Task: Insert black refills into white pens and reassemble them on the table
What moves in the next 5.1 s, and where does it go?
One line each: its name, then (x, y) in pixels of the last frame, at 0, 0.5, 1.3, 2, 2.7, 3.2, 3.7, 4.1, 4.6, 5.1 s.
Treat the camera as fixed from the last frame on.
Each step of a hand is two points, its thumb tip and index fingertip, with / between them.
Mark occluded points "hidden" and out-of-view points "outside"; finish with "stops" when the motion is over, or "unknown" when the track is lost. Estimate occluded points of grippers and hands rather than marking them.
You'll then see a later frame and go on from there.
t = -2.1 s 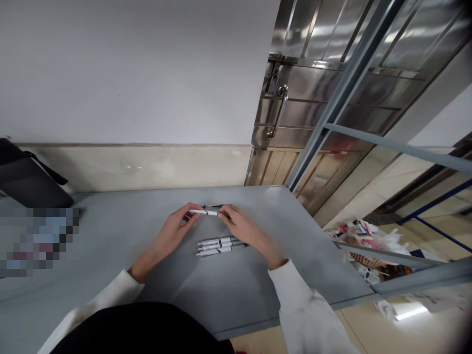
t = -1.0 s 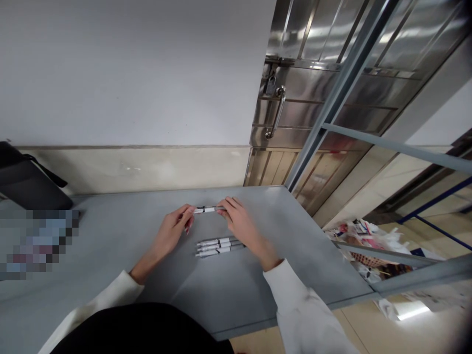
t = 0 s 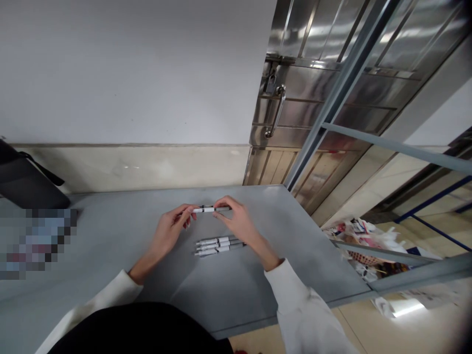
white pen: (206, 209) (206, 209) (212, 214) (218, 214) (213, 212) (207, 211) (208, 216) (210, 209) (208, 205) (206, 205)
black pen refill: hidden hidden hidden hidden (233, 207) (227, 206) (228, 213) (242, 202) (238, 195) (237, 195)
grey pen grip section: (222, 208) (224, 207) (237, 213) (241, 210) (253, 202) (254, 201) (238, 218) hidden hidden hidden
left hand: (194, 208)/(201, 212) (194, 209)/(200, 215) (202, 211)/(208, 217) (210, 218)/(213, 217) (208, 215)/(212, 212) (201, 214)/(205, 212) (204, 217)/(207, 217) (204, 210)/(207, 208) (205, 207)/(208, 205) (204, 206)/(206, 204)
right hand: (214, 211)/(214, 209) (217, 208)/(216, 210) (231, 213)/(230, 214) (235, 210)/(233, 212) (247, 201)/(245, 204) (250, 200)/(247, 202) (236, 205)/(235, 220) (253, 193)/(252, 208) (253, 194)/(249, 203) (252, 195)/(248, 198)

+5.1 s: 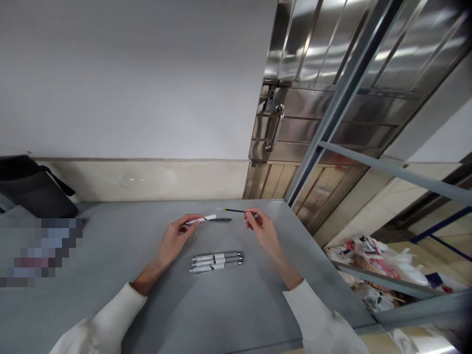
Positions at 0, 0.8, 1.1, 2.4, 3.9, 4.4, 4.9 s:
black pen refill: (234, 210) (235, 211) (241, 209) (237, 211) (228, 224) (225, 220) (224, 220)
right hand: (248, 212)/(244, 214) (249, 209)/(246, 218) (255, 207)/(251, 220) (250, 211)/(248, 220) (235, 223)/(233, 225) (244, 216)/(239, 222) (244, 216)/(242, 217)

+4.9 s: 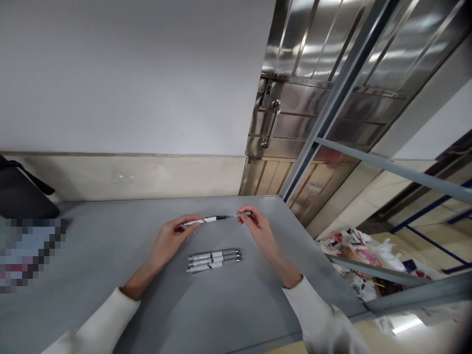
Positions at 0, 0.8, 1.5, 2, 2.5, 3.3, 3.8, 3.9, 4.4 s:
white pen: (203, 220) (204, 221) (210, 226) (210, 227) (211, 229) (211, 228) (211, 228) (211, 228) (205, 224)
grey pen grip section: (245, 213) (245, 214) (233, 224) (231, 226) (231, 227) (230, 227) (229, 227) (229, 227) (220, 233)
left hand: (199, 222)/(202, 220) (200, 223)/(203, 220) (205, 227)/(208, 225) (205, 229)/(209, 226) (206, 231)/(208, 227) (206, 230)/(208, 227) (206, 229)/(208, 227) (206, 230)/(207, 226) (200, 220)/(200, 215)
right hand: (242, 213)/(240, 214) (239, 214)/(238, 215) (227, 225)/(227, 223) (231, 221)/(227, 223) (232, 219)/(228, 225) (230, 222)/(227, 224) (230, 221)/(227, 225) (230, 221)/(226, 225) (222, 228)/(218, 226)

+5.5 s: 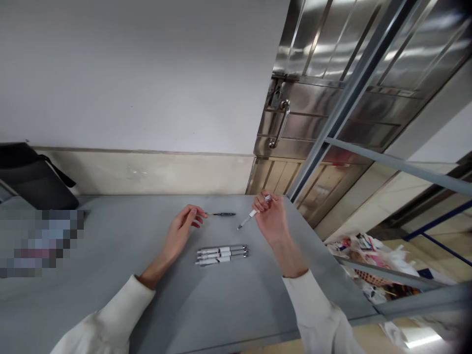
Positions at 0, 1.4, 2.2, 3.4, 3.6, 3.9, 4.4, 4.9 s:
white pen: (254, 211) (254, 210) (256, 209) (220, 225) (222, 230) (218, 225) (218, 244) (218, 245)
left hand: (198, 208)/(203, 215) (202, 210)/(206, 220) (202, 211)/(207, 221) (218, 229)/(219, 218) (218, 228)/(215, 228) (208, 222)/(205, 225) (207, 245)/(205, 246) (206, 239)/(204, 242)
right hand: (268, 190)/(269, 196) (269, 190)/(268, 197) (275, 190)/(274, 199) (224, 221)/(227, 222) (226, 223)/(226, 227) (234, 224)/(234, 228) (231, 240)/(230, 244) (232, 240)/(231, 244)

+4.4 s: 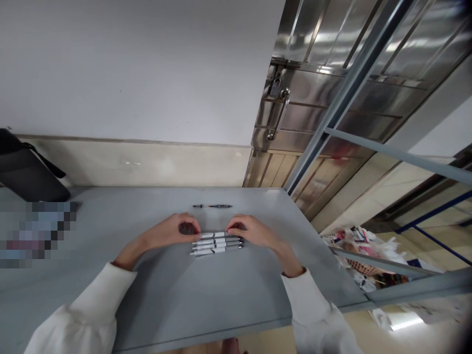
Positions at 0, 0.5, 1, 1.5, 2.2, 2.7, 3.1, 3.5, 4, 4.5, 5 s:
black and clear pen: (212, 206) (212, 206) (212, 206) (212, 206) (209, 205) (205, 205) (207, 206) (207, 211) (202, 212) (211, 210) (210, 213)
left hand: (202, 236)/(200, 237) (201, 230)/(200, 234) (191, 209)/(192, 209) (196, 211)/(198, 209) (190, 204)/(192, 206) (187, 210)/(188, 206) (186, 213)/(187, 211) (191, 212)/(188, 220) (191, 210)/(188, 217) (194, 208)/(194, 209) (199, 213)/(199, 217)
right hand: (226, 231)/(226, 235) (227, 231)/(227, 235) (227, 227)/(228, 234) (229, 218)/(225, 217) (221, 211)/(219, 209) (216, 212)/(212, 215) (216, 211)/(212, 220) (217, 212)/(214, 219) (216, 209)/(213, 215) (224, 206)/(218, 210) (225, 210)/(216, 214)

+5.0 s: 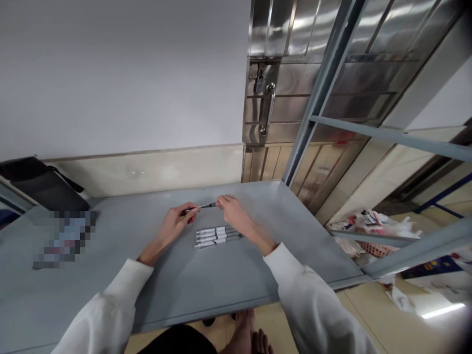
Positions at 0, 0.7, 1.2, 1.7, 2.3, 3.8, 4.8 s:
right hand: (224, 205)/(215, 210) (218, 204)/(215, 206) (213, 207)/(212, 207) (214, 211)/(212, 210) (216, 209)/(215, 210) (218, 206)/(218, 203) (237, 191)/(235, 193)

